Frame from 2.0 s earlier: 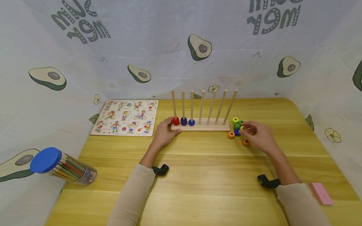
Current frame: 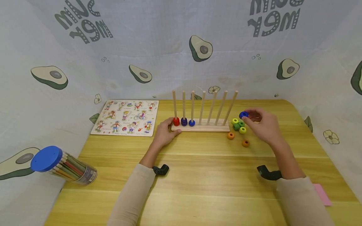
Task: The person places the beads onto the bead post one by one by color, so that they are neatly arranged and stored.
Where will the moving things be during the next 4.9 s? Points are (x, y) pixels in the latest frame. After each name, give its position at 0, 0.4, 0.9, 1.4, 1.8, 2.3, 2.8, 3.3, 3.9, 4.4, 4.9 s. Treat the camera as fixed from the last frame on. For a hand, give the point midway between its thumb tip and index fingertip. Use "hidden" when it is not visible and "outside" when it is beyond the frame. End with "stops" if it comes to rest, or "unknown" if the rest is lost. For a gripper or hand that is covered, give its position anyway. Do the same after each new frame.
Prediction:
blue bead: (244, 116) (233, 100) (207, 90) (196, 89) (194, 89) (192, 120) stops
right hand: (252, 115) (240, 100) (214, 89) (202, 88) (200, 90) (202, 90) (215, 90) (244, 100) (252, 119) (251, 123) (250, 129)

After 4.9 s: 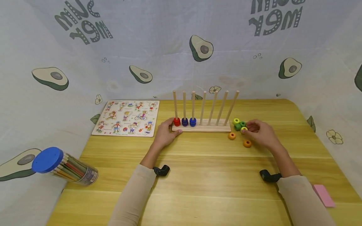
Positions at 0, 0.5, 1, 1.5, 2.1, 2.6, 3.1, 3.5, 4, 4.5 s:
yellow bead: (244, 130) (244, 130) (246, 124) (245, 104) (218, 87) (206, 89) (203, 105) (201, 124) stops
right hand: (252, 129) (252, 131) (255, 124) (253, 104) (226, 87) (214, 89) (212, 91) (217, 90) (239, 89) (256, 98)

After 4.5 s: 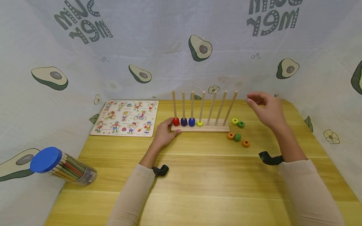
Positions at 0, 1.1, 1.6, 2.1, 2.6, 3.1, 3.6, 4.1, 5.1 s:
yellow bead: (235, 121) (235, 121) (235, 121) (238, 115) (243, 101) (237, 88) (215, 87) (206, 88) (200, 120)
right hand: (255, 98) (243, 119) (242, 121) (244, 116) (250, 101) (244, 89) (222, 87) (212, 88) (217, 89)

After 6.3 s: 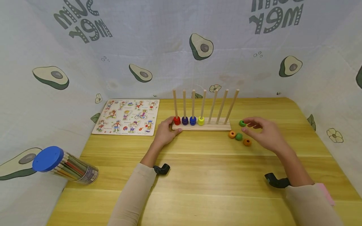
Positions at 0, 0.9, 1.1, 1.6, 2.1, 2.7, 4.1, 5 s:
green bead: (239, 137) (240, 136) (240, 136) (242, 133) (248, 115) (227, 91) (209, 122) (209, 122)
right hand: (250, 126) (246, 136) (245, 136) (249, 134) (256, 115) (235, 91) (225, 90) (253, 98)

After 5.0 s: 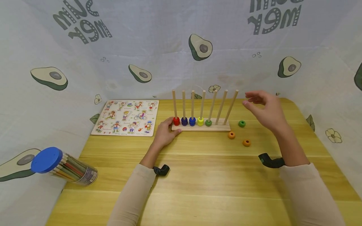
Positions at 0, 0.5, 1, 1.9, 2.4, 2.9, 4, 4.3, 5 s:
green bead: (242, 124) (242, 124) (242, 124) (242, 123) (246, 115) (247, 95) (217, 89) (214, 100) (209, 120)
right hand: (252, 98) (252, 115) (250, 119) (249, 123) (254, 114) (255, 95) (225, 90) (223, 91) (234, 90)

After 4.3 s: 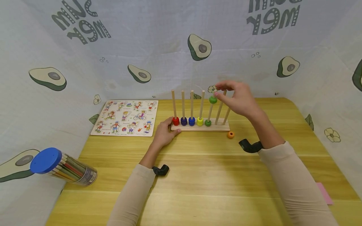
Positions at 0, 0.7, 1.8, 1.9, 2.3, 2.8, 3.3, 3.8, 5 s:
green bead: (213, 100) (208, 120) stops
orange bead: (246, 143) (246, 143) (246, 143) (246, 143) (245, 143) (246, 142) (247, 136) (248, 113) (228, 87)
right hand: (222, 91) (233, 90) (256, 132) (256, 135) (254, 139) (254, 143) (254, 137) (256, 114) (235, 87)

